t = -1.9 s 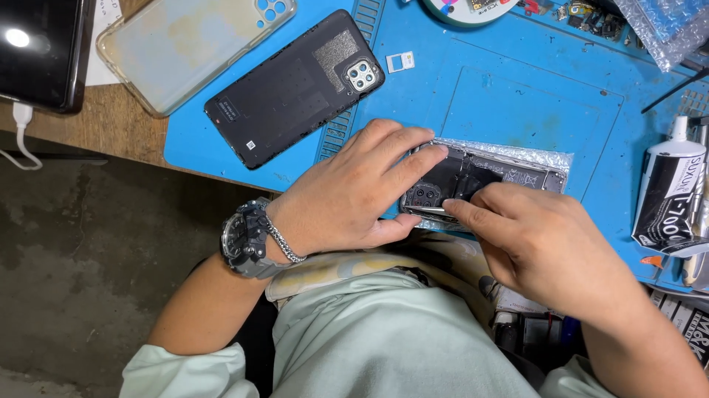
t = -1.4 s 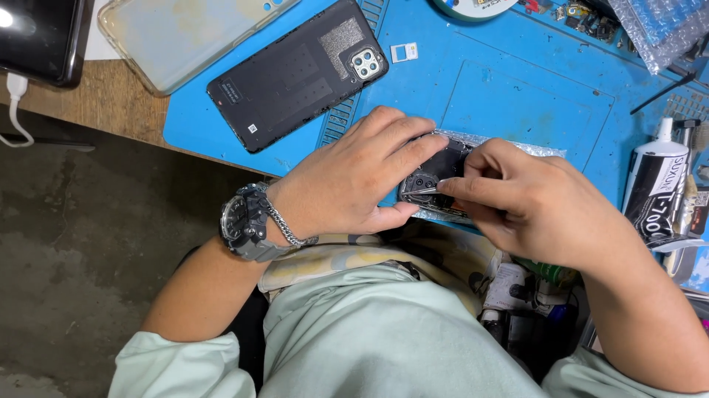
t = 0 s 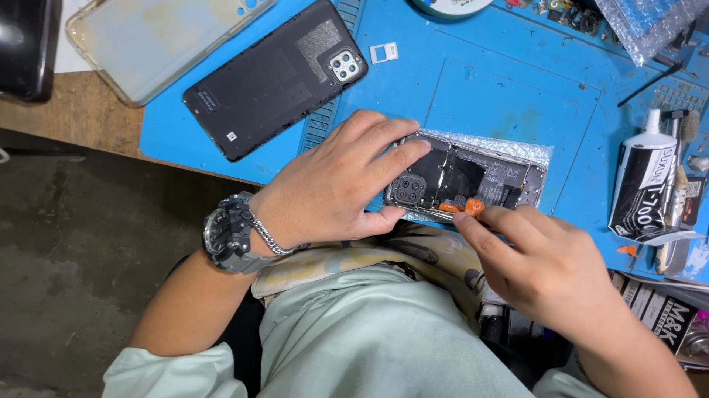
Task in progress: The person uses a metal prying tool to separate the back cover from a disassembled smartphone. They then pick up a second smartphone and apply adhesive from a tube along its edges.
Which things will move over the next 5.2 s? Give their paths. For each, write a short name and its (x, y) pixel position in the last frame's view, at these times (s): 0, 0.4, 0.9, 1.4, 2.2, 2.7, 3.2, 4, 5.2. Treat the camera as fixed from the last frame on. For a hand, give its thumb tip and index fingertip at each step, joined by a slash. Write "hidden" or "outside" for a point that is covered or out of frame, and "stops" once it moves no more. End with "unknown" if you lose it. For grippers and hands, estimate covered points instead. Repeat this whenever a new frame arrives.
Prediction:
metal tweezers: (441, 214) (436, 219) (439, 218) (436, 219) (424, 215) (443, 207) (445, 280) (449, 228) (429, 216)
left hand: (398, 207)/(422, 149) (402, 204)/(422, 146) (400, 206)/(420, 145) (402, 207)/(422, 144) (403, 201)/(422, 140) (409, 206)/(424, 142) (442, 282)/(424, 277) (380, 258)/(382, 246) (397, 221)/(402, 161)
right hand: (493, 238)/(459, 220) (478, 247)/(453, 223) (480, 248)/(458, 224) (469, 246)/(454, 227) (458, 239)/(438, 219) (477, 227)/(461, 211) (469, 296)/(463, 282) (483, 252)/(467, 235) (472, 243)/(448, 225)

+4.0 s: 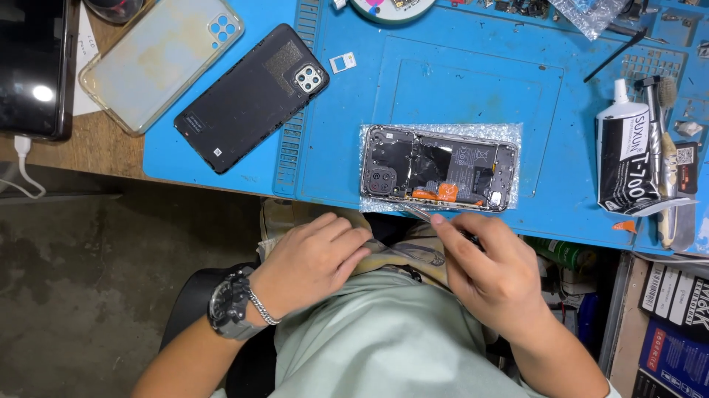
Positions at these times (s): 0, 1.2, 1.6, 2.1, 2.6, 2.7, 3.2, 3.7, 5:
metal tweezers: (423, 216) (404, 206) (405, 206) (407, 208) (416, 209) (430, 211) (408, 204) (406, 205) (400, 205)
left hand: (364, 251)/(365, 239) (368, 211)/(363, 154) (70, 48)/outside (367, 219)/(374, 160) (363, 199)/(383, 139) (363, 197)/(382, 137) (364, 196)/(384, 136) (364, 193)/(380, 142) (368, 199)/(378, 147)
right hand: (460, 236)/(439, 219) (451, 229)/(420, 212) (449, 229)/(421, 211) (452, 230)/(421, 213) (455, 223)/(430, 214) (452, 223)/(447, 217) (451, 225)/(426, 207) (449, 228)/(421, 208) (431, 230)/(415, 208)

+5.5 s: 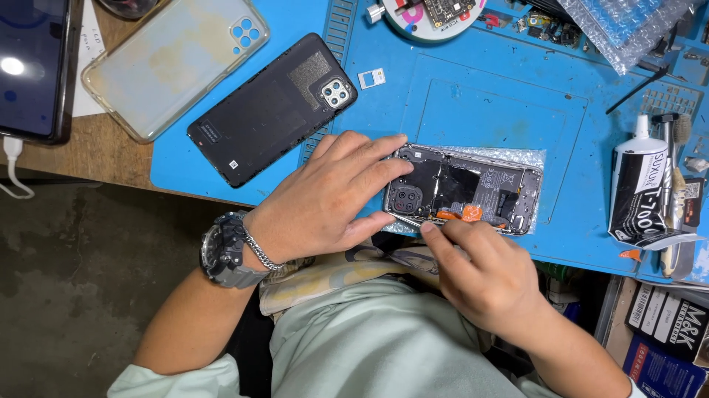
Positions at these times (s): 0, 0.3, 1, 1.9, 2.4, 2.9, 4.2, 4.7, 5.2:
left hand: (390, 220)/(406, 168) (388, 216)/(407, 171) (390, 216)/(405, 175) (390, 217)/(404, 176) (389, 218)/(404, 178) (393, 219)/(398, 185) (393, 223)/(393, 190) (392, 225)/(396, 190) (394, 225)/(396, 182)
right hand: (451, 247)/(429, 225) (469, 252)/(445, 233) (444, 256)/(432, 233) (454, 257)/(434, 231) (460, 258)/(437, 233) (436, 261)/(428, 233) (429, 266)/(421, 234) (446, 267)/(436, 238) (450, 260)/(439, 232)

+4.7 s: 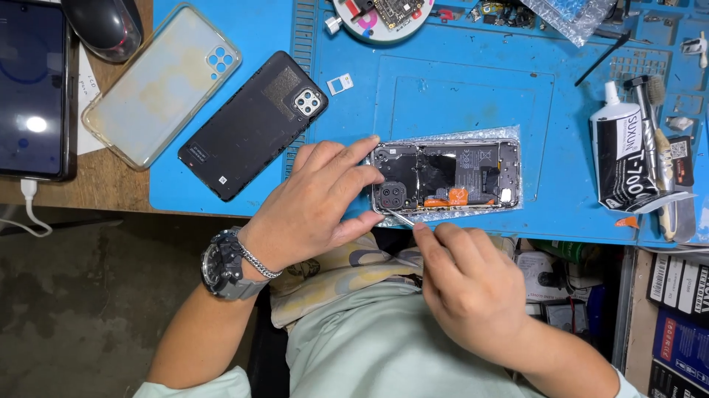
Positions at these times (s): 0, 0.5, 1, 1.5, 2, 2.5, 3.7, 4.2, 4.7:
metal tweezers: (408, 222) (407, 217) (400, 232) (387, 229) (383, 226) (385, 227) (389, 224) (384, 224) (381, 218)
left hand: (378, 218)/(375, 183) (379, 218)/(373, 175) (387, 224)/(379, 165) (381, 221)/(381, 156) stops
right hand: (434, 253)/(420, 226) (438, 246)/(422, 219) (423, 275)/(412, 239) (400, 273)/(392, 238) (389, 273)/(387, 235) (399, 272)/(392, 238) (395, 272)/(394, 232) (395, 268)/(389, 232) (384, 265)/(383, 224)

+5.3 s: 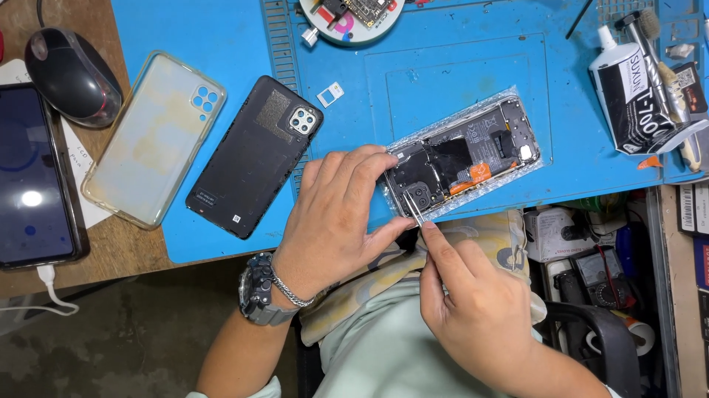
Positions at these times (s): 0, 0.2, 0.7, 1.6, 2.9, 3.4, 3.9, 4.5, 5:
metal tweezers: (418, 214) (419, 214) (423, 228) (413, 224) (412, 223) (407, 217) (417, 214) (408, 211) (403, 206)
right hand: (437, 256)/(428, 222) (441, 255)/(427, 221) (438, 255)/(435, 221) (440, 262)/(424, 230) (434, 263)/(419, 232) (422, 264)/(414, 227) (442, 259)/(428, 230) (430, 251)/(417, 215) (418, 258)/(410, 213)

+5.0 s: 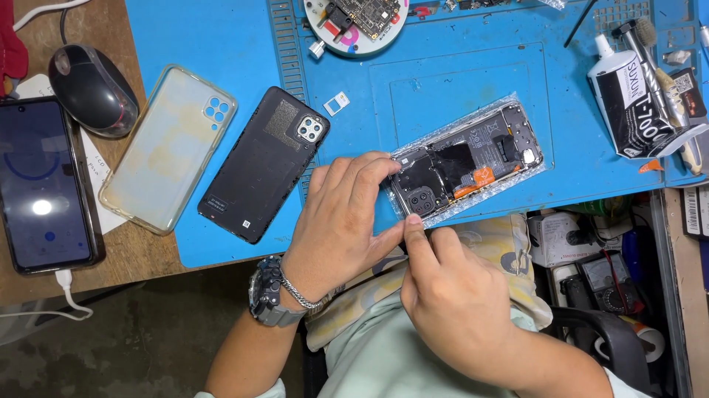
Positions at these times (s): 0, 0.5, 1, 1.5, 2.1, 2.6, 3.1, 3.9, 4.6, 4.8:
metal tweezers: (407, 210) (487, 220) (468, 228) (424, 247) (401, 223) (394, 214) (395, 219) (383, 204) (391, 216) (438, 186)
black phone back cover: (264, 165) (264, 165) (279, 177) (327, 211) (313, 191) (317, 188) (317, 189) (312, 198) (318, 196) (322, 198)
left hand: (416, 216)/(396, 168) (395, 236)/(361, 173) (279, 186)/(243, 204) (329, 216)/(245, 175) (320, 199)/(315, 177) (343, 201)/(327, 177) (343, 202)/(327, 178) (272, 221)/(267, 166) (346, 217)/(322, 183) (348, 218)/(325, 180)
right hand: (422, 261)/(414, 216) (494, 243)/(493, 216) (477, 253)/(473, 221) (448, 268)/(427, 242) (442, 260)/(414, 226) (428, 256)/(403, 221) (434, 261)/(408, 228) (420, 240)/(394, 213) (427, 251)/(405, 225) (459, 224)/(454, 202)

